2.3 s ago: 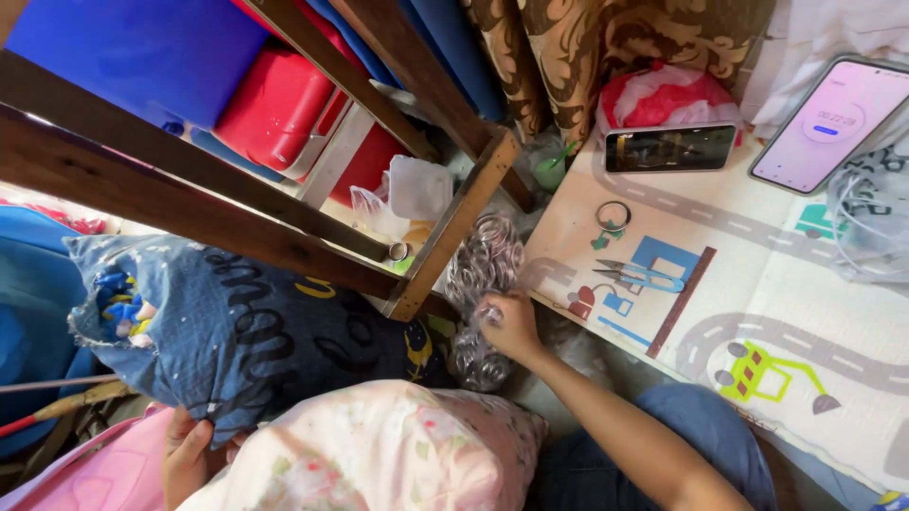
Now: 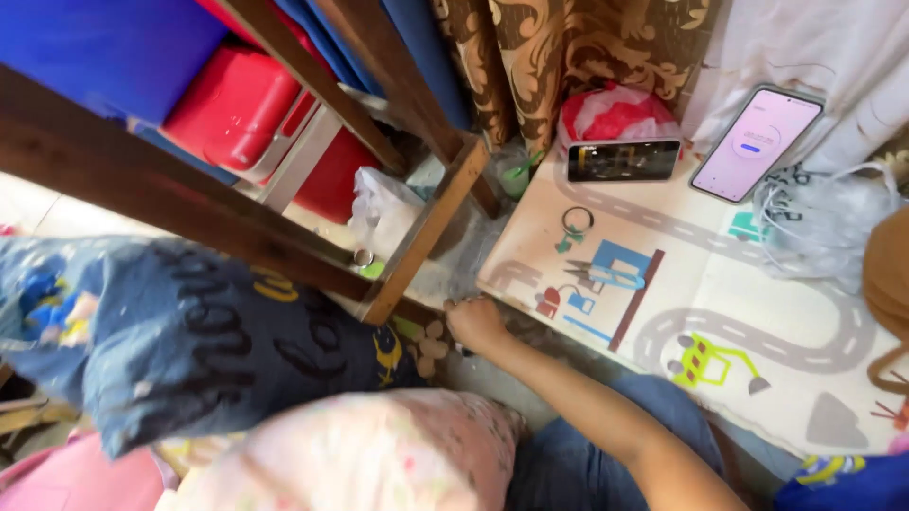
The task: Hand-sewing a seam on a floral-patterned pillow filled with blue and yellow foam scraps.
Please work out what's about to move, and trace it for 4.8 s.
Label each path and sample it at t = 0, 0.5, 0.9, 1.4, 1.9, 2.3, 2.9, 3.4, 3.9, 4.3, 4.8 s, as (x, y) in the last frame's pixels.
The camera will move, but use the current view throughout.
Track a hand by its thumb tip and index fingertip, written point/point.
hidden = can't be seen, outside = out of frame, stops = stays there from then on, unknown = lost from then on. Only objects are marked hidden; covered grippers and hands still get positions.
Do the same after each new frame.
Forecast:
spool of white thread: hidden (534, 344) (563, 389) (567, 381) (586, 354) (547, 350) hidden hidden hidden hidden (545, 431)
right hand: (455, 316)/(461, 310) (530, 350)/(529, 332) (551, 353)/(566, 330) (581, 387)/(562, 349) (586, 365)/(591, 328) (559, 368)/(563, 338) (536, 386)/(543, 370) outside (819, 433)/(802, 421) outside outside

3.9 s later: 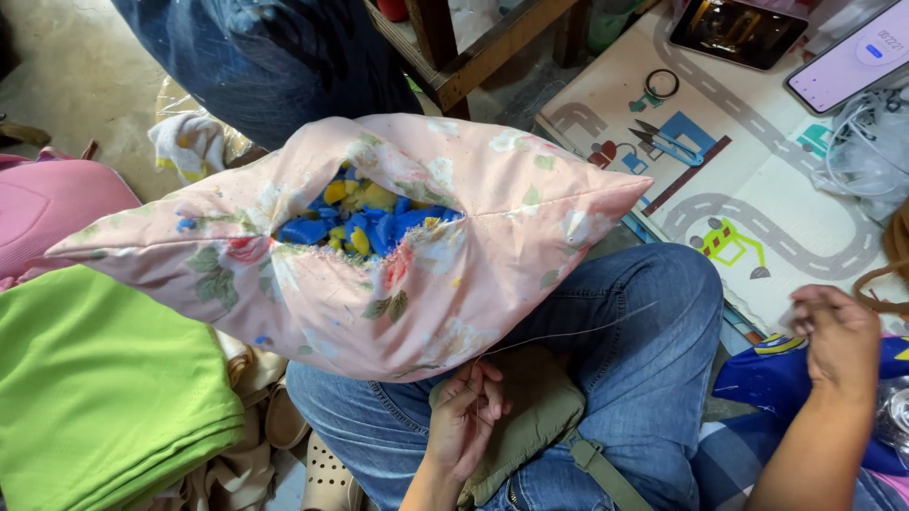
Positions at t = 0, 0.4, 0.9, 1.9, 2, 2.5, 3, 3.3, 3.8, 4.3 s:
spool of white thread: hidden hidden (590, 217) (570, 220) (569, 222) (561, 235) (556, 224) (554, 224) (562, 223) (568, 223)
left hand: (479, 371)/(497, 376) (504, 366)/(524, 361) (535, 372)/(558, 376) (577, 304)/(568, 277) (577, 276)/(556, 250) (568, 235)/(568, 232) (566, 232)/(565, 219) (563, 233)/(565, 225) (571, 229)/(569, 226) (567, 234)/(564, 217)
right hand: (788, 311)/(780, 298) (564, 383)/(563, 373) (569, 369)/(568, 366) (575, 226)/(573, 204) (571, 225)/(565, 213) (563, 224)/(574, 228) (567, 219)/(572, 225) (559, 247)/(561, 245) (560, 215)/(564, 213) (593, 197)/(598, 192)

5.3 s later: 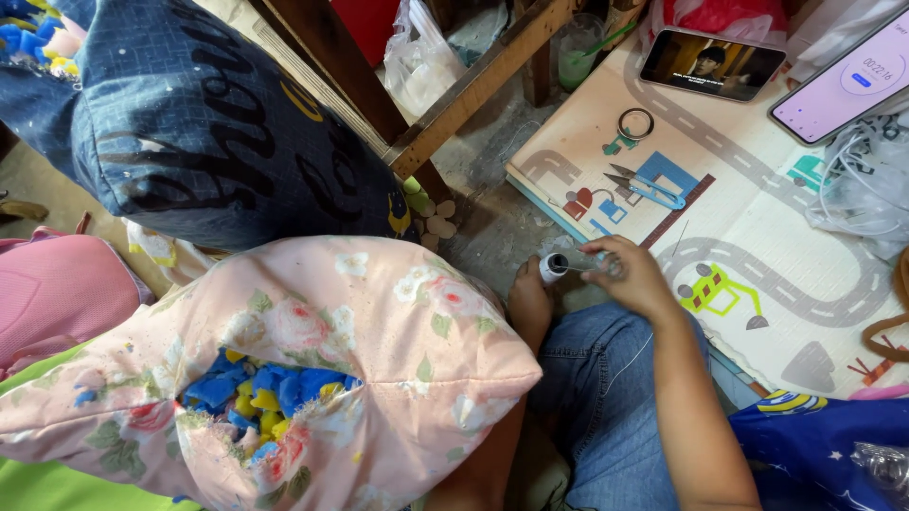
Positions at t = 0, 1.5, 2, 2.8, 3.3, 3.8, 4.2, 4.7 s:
spool of white thread: (554, 265) (561, 280) (575, 271) (578, 460) outside outside outside outside
long sewing needle: hidden hidden hidden (840, 351) hidden hidden hidden outside
left hand: (550, 287)/(539, 266) (550, 284)/(549, 271) (564, 293)/(554, 268) (573, 469)/(554, 419) outside/(511, 485) outside outside outside
right hand: (593, 266)/(591, 254) (568, 278)/(570, 287) (578, 255)/(575, 262) outside/(887, 348) outside (605, 510)/outside (646, 434)/(643, 465) (669, 462)/(670, 477)

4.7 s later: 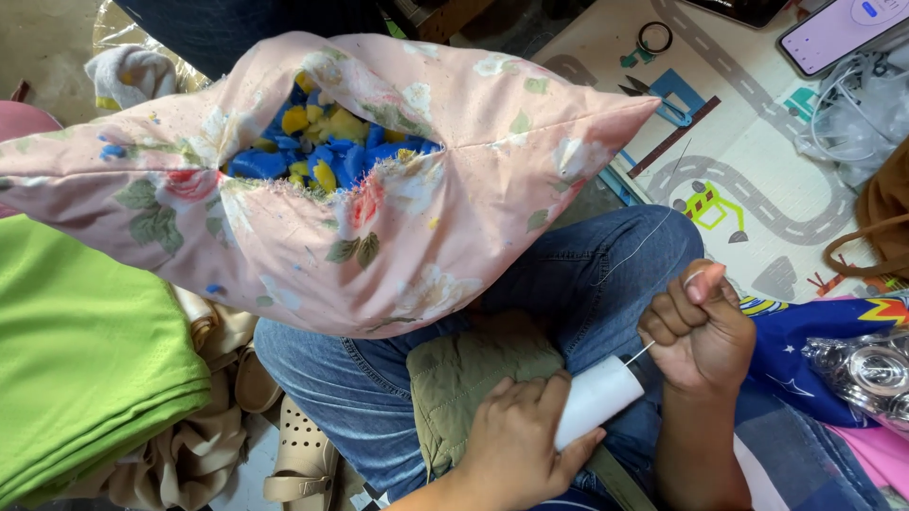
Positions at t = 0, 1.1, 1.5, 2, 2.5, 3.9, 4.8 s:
spool of white thread: (602, 397) (598, 433) (540, 410) (536, 453) (507, 336) (589, 175) hidden
long sewing needle: (642, 351) (687, 347) (683, 349) (678, 352) (674, 354) (631, 277) (567, 323)
left hand: (594, 428)/(566, 385) (595, 473)/(584, 419) (529, 430)/(522, 372) (524, 493)/(527, 425) (509, 373)/(493, 324) (625, 304)/(619, 272) (562, 337)/(563, 334)
right hand: (697, 283)/(699, 293) (776, 303)/(762, 316) (584, 387)/(613, 382) (598, 451)/(633, 451) (679, 340)/(701, 371) (625, 286)/(616, 277) (576, 335)/(575, 320)

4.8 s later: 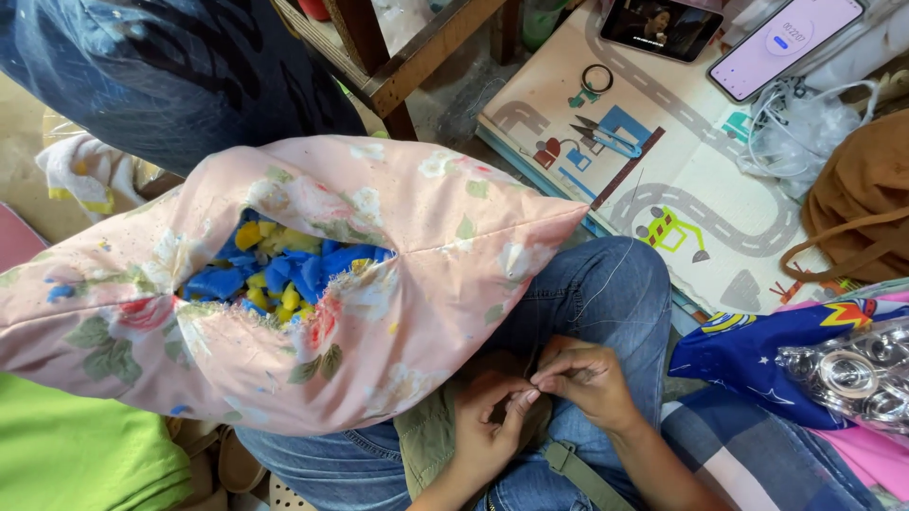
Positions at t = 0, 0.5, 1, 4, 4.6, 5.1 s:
long sewing needle: (534, 378) (689, 296) (620, 349) hidden hidden hidden
left hand: (529, 395)/(530, 392) (460, 389)/(459, 378) (577, 378)/(577, 364) unknown
right hand: (545, 386)/(543, 371) (728, 299)/(725, 299) (618, 352)/(618, 347) (636, 174)/(641, 171) (622, 175)/(641, 172) (578, 282)/(582, 281)

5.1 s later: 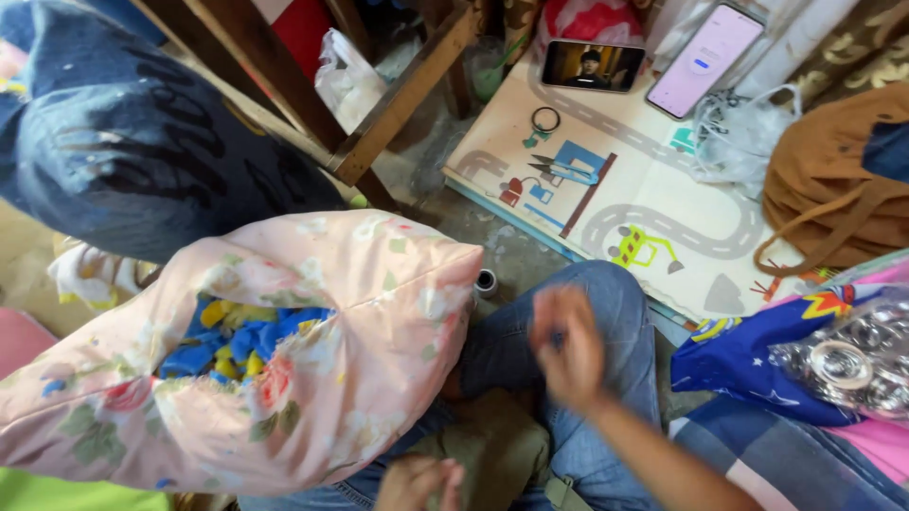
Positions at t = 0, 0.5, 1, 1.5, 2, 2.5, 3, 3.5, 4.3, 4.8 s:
long sewing needle: hidden (498, 444) (489, 439) (486, 448) (500, 438) (496, 458) (485, 471) (481, 465) outside hidden
left hand: (444, 481)/(434, 475) (501, 457)/(496, 444) (488, 453)/(482, 437) (484, 448)/(485, 440) (500, 449)/(495, 432) (501, 465)/(497, 462) (499, 475)/(498, 464) (446, 465)/(453, 458) outside unknown
right hand: (538, 324)/(541, 323) (506, 447)/(504, 440) (503, 430)/(502, 428) (499, 441)/(501, 438) (511, 427)/(514, 427) (501, 460)/(505, 460) (487, 480)/(485, 480) (511, 460)/(520, 459) (613, 302)/(615, 295) (680, 217)/(678, 211)

